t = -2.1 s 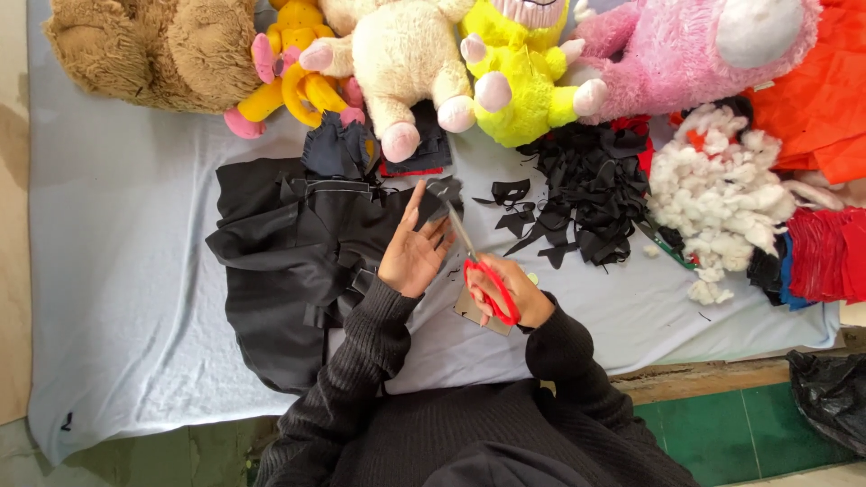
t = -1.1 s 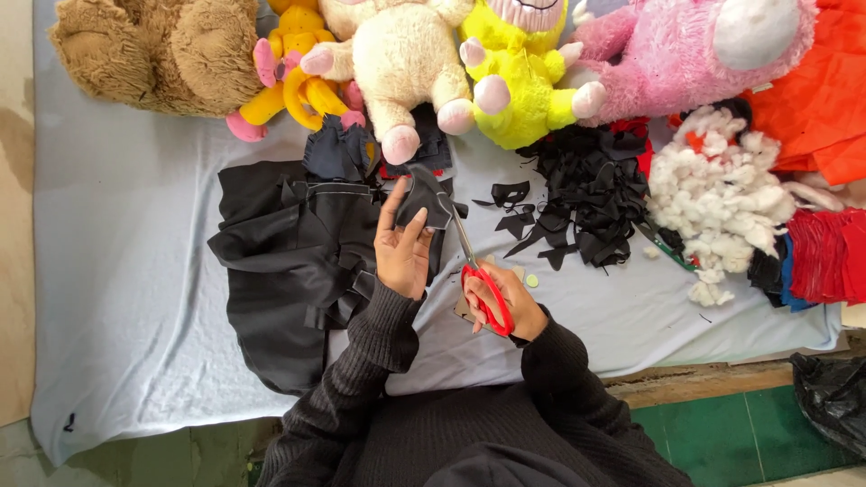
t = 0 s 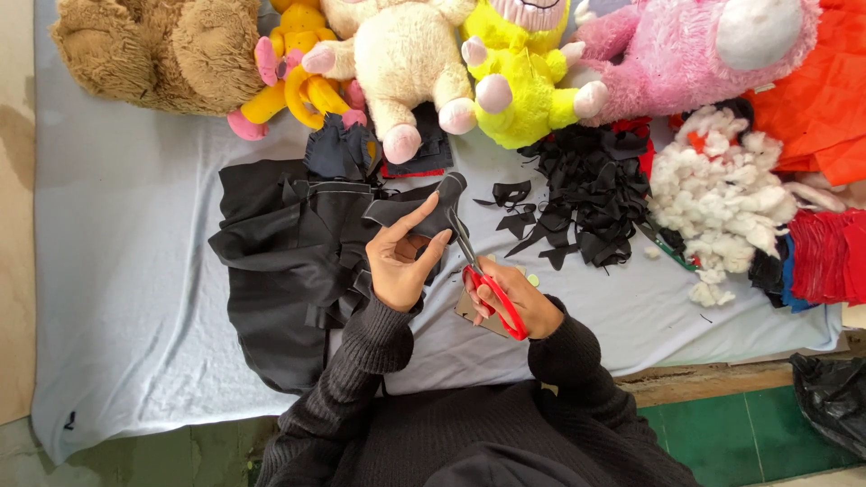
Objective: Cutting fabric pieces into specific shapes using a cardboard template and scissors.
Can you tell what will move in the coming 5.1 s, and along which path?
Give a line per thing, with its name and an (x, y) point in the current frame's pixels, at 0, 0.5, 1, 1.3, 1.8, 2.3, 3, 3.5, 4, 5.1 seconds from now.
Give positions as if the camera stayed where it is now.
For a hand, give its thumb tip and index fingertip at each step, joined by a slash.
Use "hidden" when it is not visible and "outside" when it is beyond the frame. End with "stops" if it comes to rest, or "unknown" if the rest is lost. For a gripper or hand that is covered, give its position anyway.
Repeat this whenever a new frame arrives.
left hand: (446, 237)/(428, 201) (444, 239)/(427, 202) (443, 239)/(426, 203) (441, 240)/(424, 203) (437, 240)/(422, 205) (438, 240)/(422, 205) (452, 244)/(434, 201) (462, 252)/(445, 203) (452, 243)/(436, 204) (429, 241)/(416, 209)

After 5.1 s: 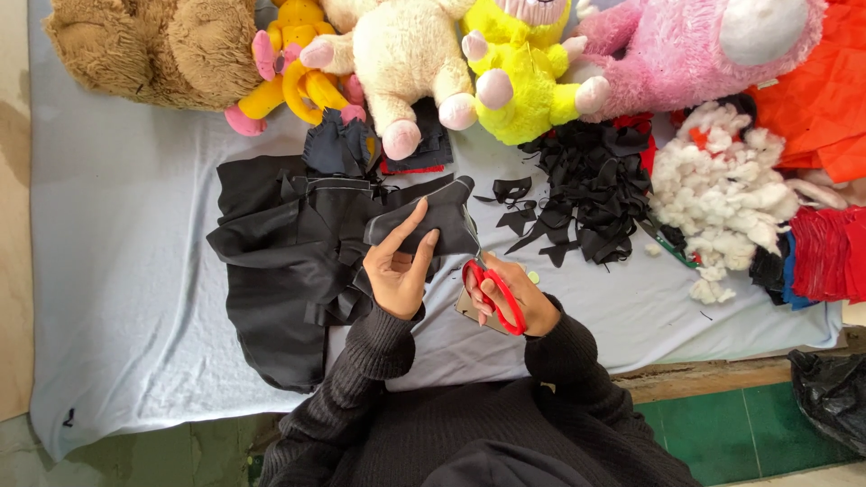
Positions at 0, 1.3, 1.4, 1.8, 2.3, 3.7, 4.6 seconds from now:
small stitched black fabric piece: (430, 221) (455, 229) (454, 227) (445, 216) (441, 232) stops
left hand: (430, 240)/(417, 208) (459, 267)/(434, 222) (462, 270)/(435, 222) (438, 237)/(405, 182) (449, 240)/(430, 182) (464, 248)/(458, 200) (455, 242)/(447, 197)

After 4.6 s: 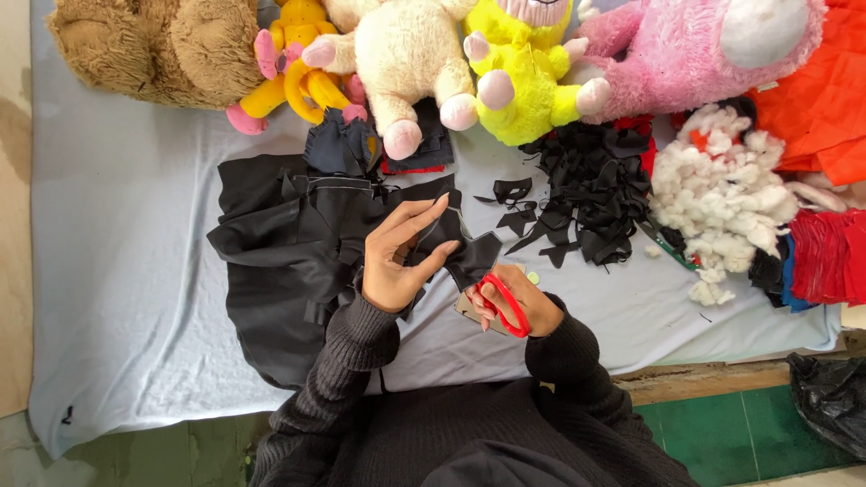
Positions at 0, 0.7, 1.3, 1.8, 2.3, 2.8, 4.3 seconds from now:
left hand: (455, 241)/(447, 196) (444, 231)/(440, 198) (452, 238)/(438, 197) (452, 239)/(438, 199) (451, 235)/(439, 197) (445, 229)/(438, 192) (454, 256)/(467, 210)

